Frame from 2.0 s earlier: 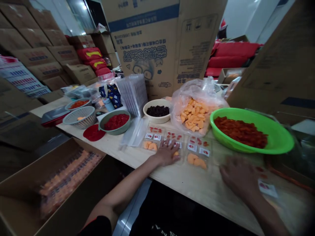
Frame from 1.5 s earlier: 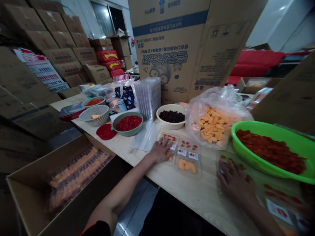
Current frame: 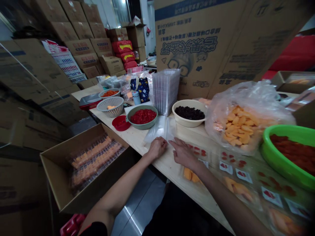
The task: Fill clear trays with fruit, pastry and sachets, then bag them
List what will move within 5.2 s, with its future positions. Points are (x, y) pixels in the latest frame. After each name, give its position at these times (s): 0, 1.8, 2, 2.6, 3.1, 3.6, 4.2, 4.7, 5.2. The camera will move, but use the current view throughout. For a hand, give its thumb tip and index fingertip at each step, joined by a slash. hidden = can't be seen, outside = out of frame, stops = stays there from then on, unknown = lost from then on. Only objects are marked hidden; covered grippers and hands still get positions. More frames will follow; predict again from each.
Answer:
clear tray of fruit, pastry and sachets: (194, 164) (214, 197) (203, 188) (200, 178) (203, 185) (195, 186) (199, 187) (198, 182) (193, 180)
clear plastic bag: (162, 132) (177, 139) (180, 141) (177, 141) (176, 137) (175, 138) (177, 138) (178, 138) (173, 137)
left hand: (165, 143)/(166, 145) (177, 147)/(178, 147) (180, 156)/(184, 154) (174, 160)/(184, 152) (170, 149)/(176, 147) (171, 159)/(181, 152) (164, 152)/(178, 144) (169, 157)/(185, 154) (162, 153)/(172, 151)
right hand: (176, 151)/(171, 142) (216, 177)/(208, 167) (204, 173)/(198, 167) (205, 166)/(201, 159) (206, 168)/(201, 155) (197, 165)/(193, 150) (200, 169)/(195, 154) (198, 165)/(191, 152) (197, 164)/(190, 155)

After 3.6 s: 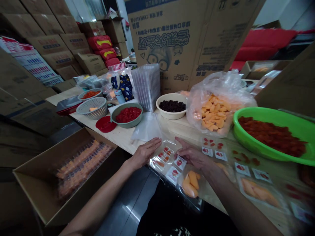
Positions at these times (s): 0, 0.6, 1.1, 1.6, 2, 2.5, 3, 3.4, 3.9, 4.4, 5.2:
clear tray of fruit, pastry and sachets: (177, 172) (182, 172) (179, 168) (177, 167) (180, 161) (182, 160) (194, 172) (208, 186) (216, 183) (212, 203) (195, 197)
clear plastic bag: (157, 131) (159, 131) (159, 131) (156, 131) (153, 131) (157, 133) (161, 136) (170, 149) (176, 155) (183, 141) (182, 141)
left hand: (155, 152)/(163, 143) (149, 146)/(160, 137) (153, 150)/(166, 145) (148, 147)/(156, 144) (144, 146)/(150, 144) (155, 150)/(158, 150) (158, 154)/(160, 149) (169, 184)/(173, 173) (170, 183)/(175, 174) (177, 149)/(176, 146) (176, 148)/(173, 150)
right hand: (178, 153)/(176, 140) (182, 156)/(178, 144) (180, 153)/(174, 142) (180, 152)/(175, 145) (183, 149)/(182, 143) (183, 148)/(184, 149) unknown

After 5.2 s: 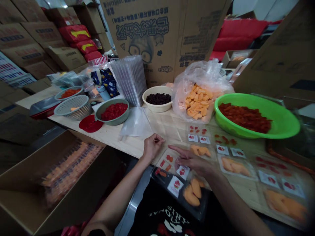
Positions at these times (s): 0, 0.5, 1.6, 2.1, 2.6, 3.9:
clear tray of fruit, pastry and sachets: (181, 181) (177, 177) (176, 176) (183, 170) (175, 159) (166, 137)
left hand: (163, 140)/(161, 141) (160, 142)/(162, 142) (157, 141)/(164, 140) (160, 151)/(168, 142) (160, 154)/(172, 146) (164, 153)/(166, 151)
right hand: (176, 162)/(169, 147) (176, 159)/(171, 145) (174, 160)/(169, 152) (182, 154)/(180, 149) (179, 147)/(181, 138) (175, 165)/(166, 164)

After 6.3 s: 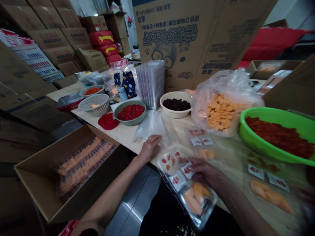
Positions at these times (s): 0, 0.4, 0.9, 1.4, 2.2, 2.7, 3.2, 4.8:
clear tray of fruit, pastry and sachets: (185, 180) (182, 167) (174, 158) (173, 157) (174, 146) (177, 140) (176, 139) (204, 142)
clear plastic bag: (157, 131) (164, 132) (170, 134) (169, 141) (175, 140) (182, 137) (184, 138) (250, 150)
left hand: (156, 143)/(164, 138) (156, 149)/(164, 142) (159, 159)/(171, 150) (173, 179)/(169, 149) (174, 165)/(170, 146) (169, 155)/(169, 151) (165, 156)/(166, 156) (205, 148)/(199, 142)
right hand: (189, 171)/(181, 164) (186, 162)/(181, 157) (177, 150)/(178, 146) (171, 149)/(168, 145) (175, 156)/(172, 154) (179, 167)/(168, 162) (181, 150)/(181, 146) (213, 156)/(216, 166)

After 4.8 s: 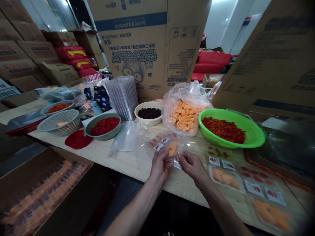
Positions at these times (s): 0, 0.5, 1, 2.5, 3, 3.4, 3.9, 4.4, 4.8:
clear tray of fruit, pastry and sachets: (165, 145) (170, 156) (174, 148) (173, 147) (173, 147) (173, 147) (160, 144) stops
clear tray of fruit, pastry and sachets: (222, 167) (222, 167) (222, 167) (222, 167) (222, 167) (222, 167) (222, 167) (218, 166) (215, 166)
clear plastic bag: (165, 146) (169, 161) (172, 152) (166, 150) (166, 150) (166, 150) (156, 146) (160, 148) (160, 148)
clear plastic bag: hidden (144, 147) (144, 147) (144, 147) (147, 147) (146, 149) (119, 138) (197, 153) (187, 157)
left hand: (170, 149)/(167, 145) (176, 165)/(170, 155) (178, 171)/(178, 156) (147, 168)/(151, 168) (144, 166)/(147, 166) (136, 157)/(139, 155) (105, 144)/(110, 136) (170, 162)/(183, 151) (171, 169)/(179, 162)
right hand: (176, 156)/(180, 163) (184, 156)/(182, 148) (186, 150)/(185, 143) (161, 163)/(155, 167) (159, 162)/(155, 160) (161, 157)/(157, 149) (171, 149)/(171, 141) unknown

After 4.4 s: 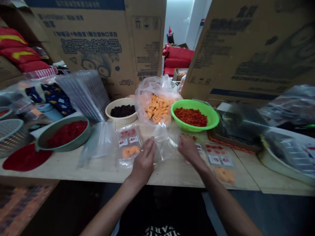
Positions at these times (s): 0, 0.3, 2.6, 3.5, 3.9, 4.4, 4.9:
clear tray of fruit, pastry and sachets: (190, 149) (189, 149) (180, 176) (178, 186) (174, 186) (174, 174) (164, 165)
clear plastic bag: (163, 143) (162, 148) (154, 143) (142, 140) (147, 142) (144, 140) (148, 139)
left hand: (145, 156)/(156, 143) (151, 162)/(158, 154) (155, 162)/(162, 151) (139, 155)/(147, 152) (142, 159)/(153, 148) (144, 162)/(157, 151) (152, 164)/(162, 152)

